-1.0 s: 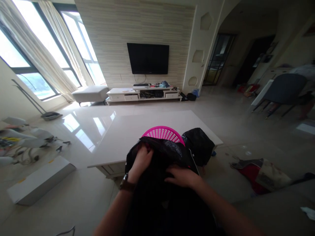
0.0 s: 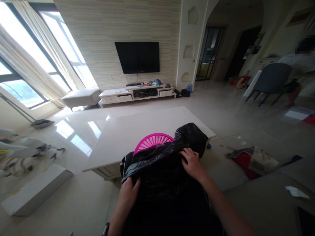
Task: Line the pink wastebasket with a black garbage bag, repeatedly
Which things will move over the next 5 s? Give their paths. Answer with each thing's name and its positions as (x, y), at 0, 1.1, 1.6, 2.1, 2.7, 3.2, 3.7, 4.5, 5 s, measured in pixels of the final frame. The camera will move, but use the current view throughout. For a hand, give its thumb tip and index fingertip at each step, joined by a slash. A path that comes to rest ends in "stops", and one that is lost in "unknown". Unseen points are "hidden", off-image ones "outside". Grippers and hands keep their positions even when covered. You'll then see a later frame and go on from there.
pink plastic wastebasket: (155, 146) (156, 152) (156, 154) (157, 155) (157, 157) (157, 152) (151, 150) (169, 150) (161, 156)
black garbage bag: (158, 170) (158, 161) (157, 163) (158, 165) (158, 164) (159, 158) (152, 156) (170, 155) (160, 165)
right hand: (184, 159)/(177, 153) (164, 138)/(164, 137) (173, 144)/(175, 140) (175, 185)/(178, 185) (176, 177)/(177, 182) (184, 172)/(182, 169) (187, 164)/(185, 160) (188, 173)/(183, 173) (186, 177)/(182, 176)

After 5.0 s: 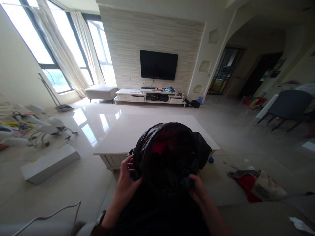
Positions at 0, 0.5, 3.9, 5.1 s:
pink plastic wastebasket: (166, 153) (166, 154) (158, 160) (169, 161)
black garbage bag: (165, 159) (162, 160) (158, 165) (171, 163)
left hand: (144, 172)/(132, 156) (127, 168)/(129, 164) (144, 155)/(140, 141) (148, 177)/(151, 154)

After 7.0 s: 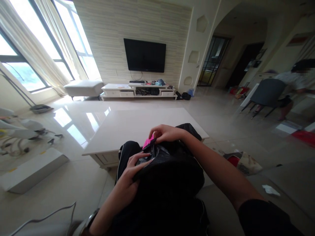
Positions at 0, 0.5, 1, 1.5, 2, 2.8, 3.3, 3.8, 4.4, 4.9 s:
pink plastic wastebasket: (165, 161) (151, 154) (148, 141) (151, 135) (150, 135) (152, 134) (152, 134) (150, 134) (155, 133) (155, 133)
black garbage bag: (168, 164) (152, 158) (148, 141) (151, 135) (150, 134) (152, 133) (151, 134) (151, 133) (154, 131) (155, 131)
left hand: (143, 172)/(155, 160) (127, 164)/(127, 147) (137, 147)/(132, 139) (137, 135)/(136, 134) (144, 146)/(142, 145) (145, 148)/(145, 147) (145, 149)/(145, 147) (145, 150)/(144, 147) (138, 148)/(140, 148) (139, 148)/(140, 148)
right hand: (154, 143)/(150, 139) (174, 124)/(171, 127) (163, 147)/(169, 139) (157, 154)/(163, 143) (156, 156)/(159, 147) (158, 156)/(156, 151) (161, 154)/(159, 151) (152, 145)/(150, 141) (164, 135)/(158, 135) (154, 139)/(152, 138)

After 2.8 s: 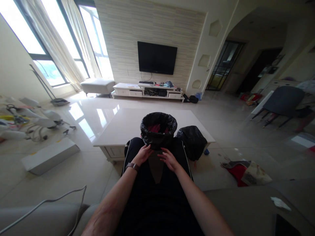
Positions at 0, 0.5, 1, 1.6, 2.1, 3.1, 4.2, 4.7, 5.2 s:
left hand: (151, 145)/(151, 144) (151, 146)/(151, 144) (151, 146)/(150, 144) (145, 144)/(147, 144) (145, 144)/(146, 145) (149, 145)/(148, 144) stops
right hand: (163, 153)/(161, 149) (166, 152)/(164, 149) (160, 141)/(157, 138) (171, 134)/(165, 133) (160, 136)/(159, 136) (165, 139)/(161, 139) (171, 138)/(167, 136) (166, 138)/(166, 131) (159, 139)/(157, 137)

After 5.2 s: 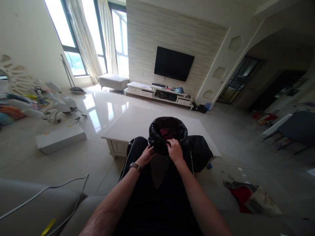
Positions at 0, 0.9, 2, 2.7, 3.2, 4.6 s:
left hand: (154, 147)/(153, 145) (154, 147)/(153, 145) (155, 150)/(154, 147) (150, 145)/(152, 146) (156, 154)/(155, 152) (152, 145)/(150, 129)
right hand: (167, 143)/(165, 141) (178, 143)/(177, 142) (179, 143)/(175, 141) (183, 145)/(179, 142) (176, 148)/(172, 147) (183, 147)/(190, 142)

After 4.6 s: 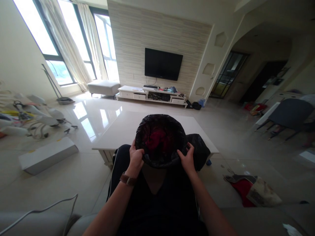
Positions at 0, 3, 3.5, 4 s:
pink plastic wastebasket: (160, 142) (155, 129) stops
black garbage bag: (160, 141) (156, 126) stops
left hand: (144, 153)/(141, 136) (163, 181)/(160, 186) stops

